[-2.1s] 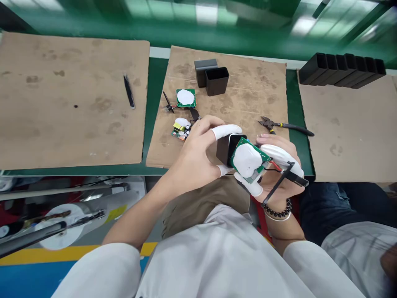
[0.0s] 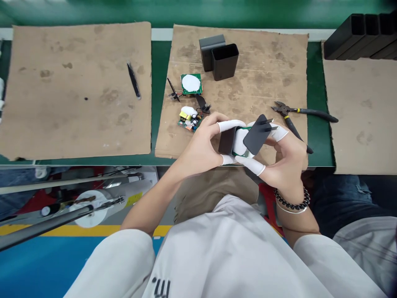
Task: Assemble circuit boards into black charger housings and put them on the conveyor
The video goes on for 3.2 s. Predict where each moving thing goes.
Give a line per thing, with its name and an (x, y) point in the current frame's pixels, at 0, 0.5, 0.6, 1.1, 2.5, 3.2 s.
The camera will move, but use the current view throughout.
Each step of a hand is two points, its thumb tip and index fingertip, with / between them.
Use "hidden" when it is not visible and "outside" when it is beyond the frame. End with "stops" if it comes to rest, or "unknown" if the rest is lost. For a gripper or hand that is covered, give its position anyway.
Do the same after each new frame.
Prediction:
black charger housing: (228, 142) (230, 145) (228, 146) (224, 149) (220, 154) (194, 157)
green circuit board with plug cap: (243, 142) (248, 143) (251, 144) (247, 147) (234, 157) (200, 162)
left hand: (242, 159)/(247, 126) (249, 166)/(247, 134) (250, 169)/(247, 133) (243, 177)/(243, 133) (233, 177)/(237, 136) (211, 177)/(207, 140)
right hand: (235, 159)/(247, 130) (240, 161)/(256, 130) (243, 163)/(259, 131) (241, 164)/(254, 136) (239, 167)/(236, 146) (204, 172)/(197, 129)

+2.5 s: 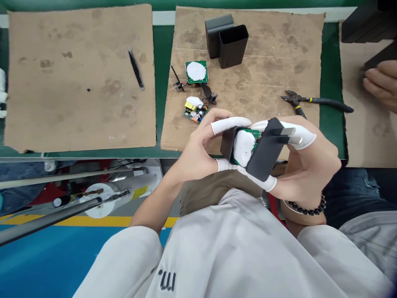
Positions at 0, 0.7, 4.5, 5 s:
black charger housing: (230, 145) (202, 149) (207, 154) (222, 145)
green circuit board with plug cap: (246, 147) (211, 152) (219, 156) (228, 144)
left hand: (244, 168)/(249, 126) (220, 169)/(215, 131) (223, 178)/(218, 135) (240, 166)/(227, 126)
right hand: (250, 159)/(252, 134) (213, 164)/(210, 115) (215, 171)/(222, 168) (237, 153)/(244, 122)

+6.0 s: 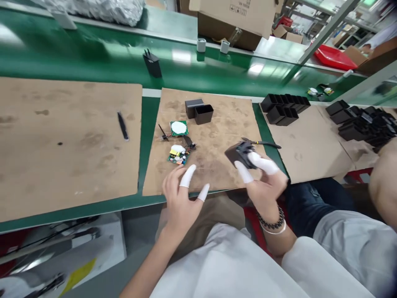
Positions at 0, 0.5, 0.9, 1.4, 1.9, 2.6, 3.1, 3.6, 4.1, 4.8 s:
black charger housing: (239, 155) (228, 166) (227, 176) (238, 176) (232, 182) (216, 163) (233, 64) (215, 42) stops
green circuit board with plug cap: hidden hidden hidden hidden hidden (233, 163) (222, 92) (214, 35) stops
black charger housing: (204, 114) (204, 114) (204, 114) (204, 114) (204, 114) (204, 114) (210, 116) (224, 139) (231, 149) (227, 153)
green circuit board with plug cap: (313, 93) (313, 93) (313, 93) (313, 93) (313, 93) (313, 93) (313, 93) (270, 71) (219, 119) (219, 119)
green circuit board with plug cap: (328, 91) (328, 91) (328, 91) (328, 91) (328, 91) (328, 91) (328, 91) (328, 91) (293, 57) (294, 19)
left hand: (204, 182)/(196, 164) (213, 179)/(210, 161) (220, 177)/(226, 162) (229, 185)/(216, 156) (248, 190)/(228, 161) (219, 162)/(226, 163) (204, 121)/(207, 122) (213, 144)/(221, 145) (215, 155)/(226, 156) (222, 161)/(231, 149)
right hand: (232, 164)/(233, 157) (226, 171)/(227, 165) (224, 177)/(222, 170) (232, 170)/(240, 166) (235, 164)/(227, 171) (232, 163)/(223, 148) (217, 78)/(221, 76) (256, 77)/(260, 75) (274, 84)/(278, 81) (263, 90)/(264, 84)

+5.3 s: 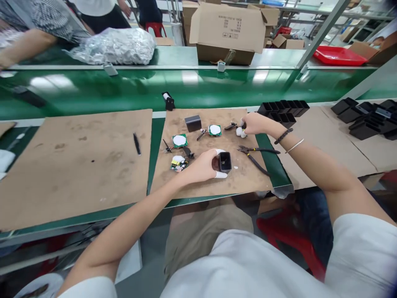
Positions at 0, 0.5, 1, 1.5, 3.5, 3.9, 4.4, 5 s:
black charger housing: (223, 162) (205, 181) (204, 203) (202, 209) hidden (197, 193) (216, 182) (215, 179)
green circuit board with plug cap: (241, 132) (220, 191) (223, 216) (222, 221) (201, 220) (202, 199) (219, 183) (222, 172)
left hand: (228, 176)/(227, 157) (215, 189)/(213, 161) (222, 209)/(219, 176) (223, 215)/(220, 180) unknown
right hand: (241, 133)/(242, 131) (221, 204)/(227, 171) (229, 216)/(229, 198) (229, 219)/(229, 197) (213, 206)/(206, 206) (211, 204)/(209, 165) (234, 182)/(220, 172) (227, 176)/(226, 168)

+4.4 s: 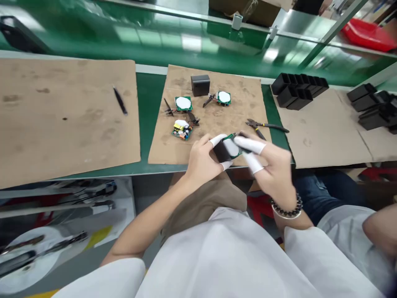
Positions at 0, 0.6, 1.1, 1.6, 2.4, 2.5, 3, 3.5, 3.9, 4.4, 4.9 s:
black charger housing: (223, 151) (222, 142) (217, 143) (224, 134) (226, 140) (226, 140) (219, 146) (214, 149) (193, 149) (232, 54) (202, 44)
green circuit board with plug cap: (232, 147) (234, 142) hidden hidden hidden hidden hidden hidden (205, 158) (236, 50) hidden
left hand: (227, 158)/(226, 134) (227, 154)/(225, 136) (209, 160)/(202, 138) (210, 158)/(206, 140) (227, 144)/(230, 135) (225, 145)/(227, 133) (229, 158)/(220, 133) (237, 164)/(222, 141) (195, 144)/(209, 151) (219, 144)/(222, 135) (195, 102)/(184, 72)
right hand: (247, 149)/(234, 135) (236, 145)/(237, 135) (220, 158)/(217, 143) (230, 151)/(232, 138) (225, 152)/(224, 143) (225, 152)/(224, 144) (229, 141)/(226, 143) (227, 148)/(225, 151) (233, 163)/(222, 161) (238, 66)/(237, 55) (222, 93)/(218, 82)

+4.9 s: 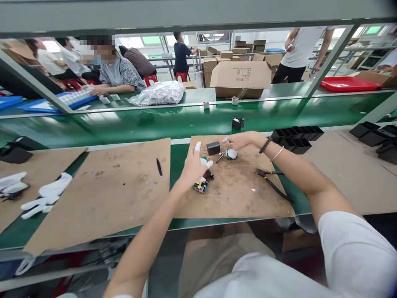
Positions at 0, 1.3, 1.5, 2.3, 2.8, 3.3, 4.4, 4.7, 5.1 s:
black charger housing: (213, 148) (230, 192) (230, 191) (234, 195) (227, 197) (232, 194) (234, 200) stops
green circuit board with plug cap: (231, 154) (235, 162) (235, 162) (234, 161) (270, 196) (253, 192) (245, 202) (239, 198) (239, 199)
left hand: (210, 163)/(202, 144) (234, 204)/(228, 182) (235, 203)/(226, 179) (240, 208)/(235, 182) (240, 207)/(223, 185) (241, 215)/(227, 179) (243, 208)/(240, 187) stops
right hand: (230, 151)/(226, 144) (241, 161)/(235, 161) (241, 162)/(235, 160) (232, 165)/(234, 165) (264, 207)/(270, 191) (248, 200)/(257, 187) (245, 215)/(252, 192) (239, 213)/(245, 190) (239, 215)/(244, 190)

